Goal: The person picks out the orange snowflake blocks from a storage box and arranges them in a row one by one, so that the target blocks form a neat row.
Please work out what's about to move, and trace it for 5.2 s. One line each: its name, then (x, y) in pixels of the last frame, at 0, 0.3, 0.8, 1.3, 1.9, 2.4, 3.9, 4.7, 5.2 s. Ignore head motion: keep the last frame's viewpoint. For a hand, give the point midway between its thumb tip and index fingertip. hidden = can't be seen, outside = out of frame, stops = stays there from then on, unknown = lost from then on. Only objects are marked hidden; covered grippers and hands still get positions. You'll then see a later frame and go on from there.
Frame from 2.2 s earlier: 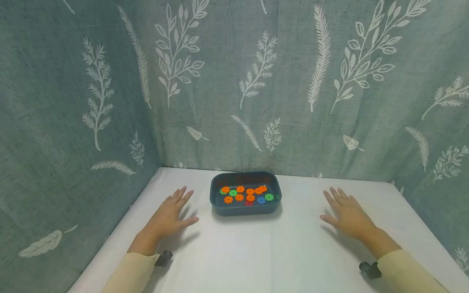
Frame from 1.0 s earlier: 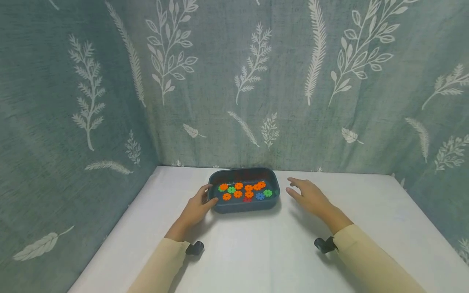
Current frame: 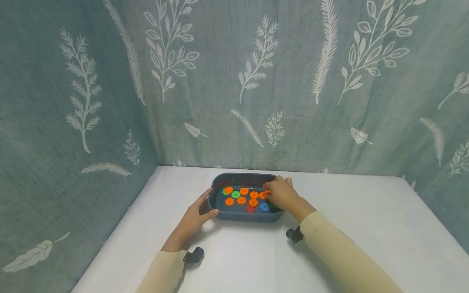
orange snowflake block: (267, 193) (263, 196) (264, 197) (264, 198) (263, 197) (263, 193) (297, 193) (294, 195) (294, 196)
right hand: (257, 193) (259, 195) (259, 197) (257, 196) (257, 197) (255, 190) (292, 190) (290, 193) (289, 194)

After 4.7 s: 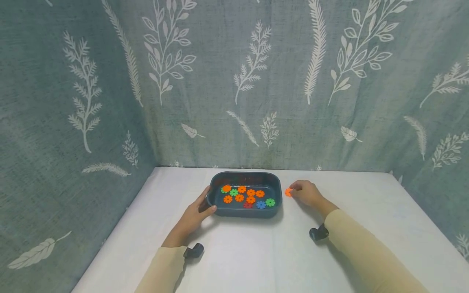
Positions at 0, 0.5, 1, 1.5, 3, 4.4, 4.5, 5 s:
orange snowflake block: (251, 199) (251, 199) (251, 199) (251, 199) (250, 200) (253, 189) (256, 188) (277, 179)
right hand: (285, 190) (284, 191) (283, 186) (268, 177) (245, 196) (246, 187) (249, 185) (269, 176)

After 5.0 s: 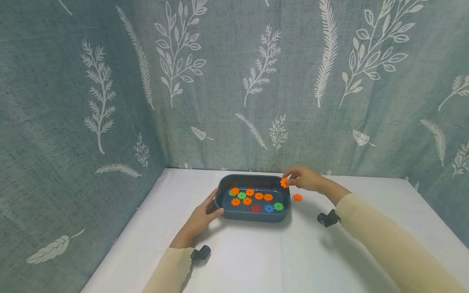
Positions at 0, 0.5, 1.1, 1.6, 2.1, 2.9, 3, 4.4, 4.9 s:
orange snowflake block: (285, 182) (300, 188) (308, 195) stops
right hand: (278, 180) (294, 186) (302, 192) (304, 195) (304, 196) (303, 198) (303, 197) (297, 187) (276, 180)

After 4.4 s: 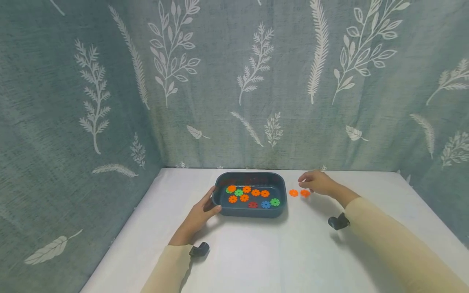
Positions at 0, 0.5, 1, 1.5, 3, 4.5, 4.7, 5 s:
orange snowflake block: (265, 194) (265, 194) (265, 194) (265, 194) (254, 200) (249, 190) (250, 188) (252, 187)
right hand: (293, 183) (272, 176) (251, 177) (247, 182) (249, 200) (245, 188) (245, 187) (248, 185)

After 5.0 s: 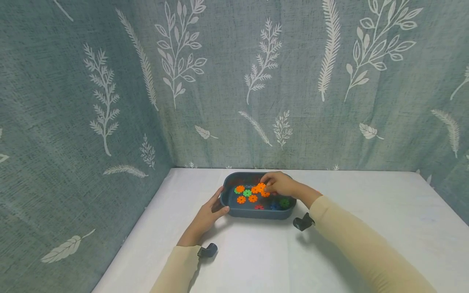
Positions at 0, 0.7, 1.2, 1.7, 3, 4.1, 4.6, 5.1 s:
orange snowflake block: (261, 187) (274, 181) (284, 179) (290, 181) (314, 187) (326, 190) stops
right hand: (256, 185) (268, 179) (278, 178) (285, 180) (309, 186) (320, 188) (322, 191) (321, 194)

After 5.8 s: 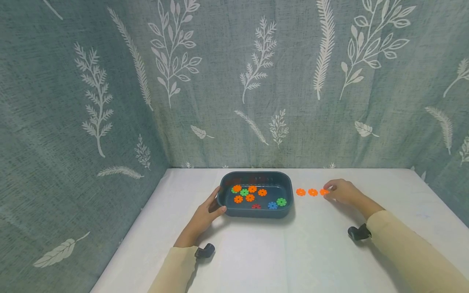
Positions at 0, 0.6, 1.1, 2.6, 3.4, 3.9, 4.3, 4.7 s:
right hand: (317, 194) (317, 194) (317, 193) (285, 178) (261, 184) (255, 190) stops

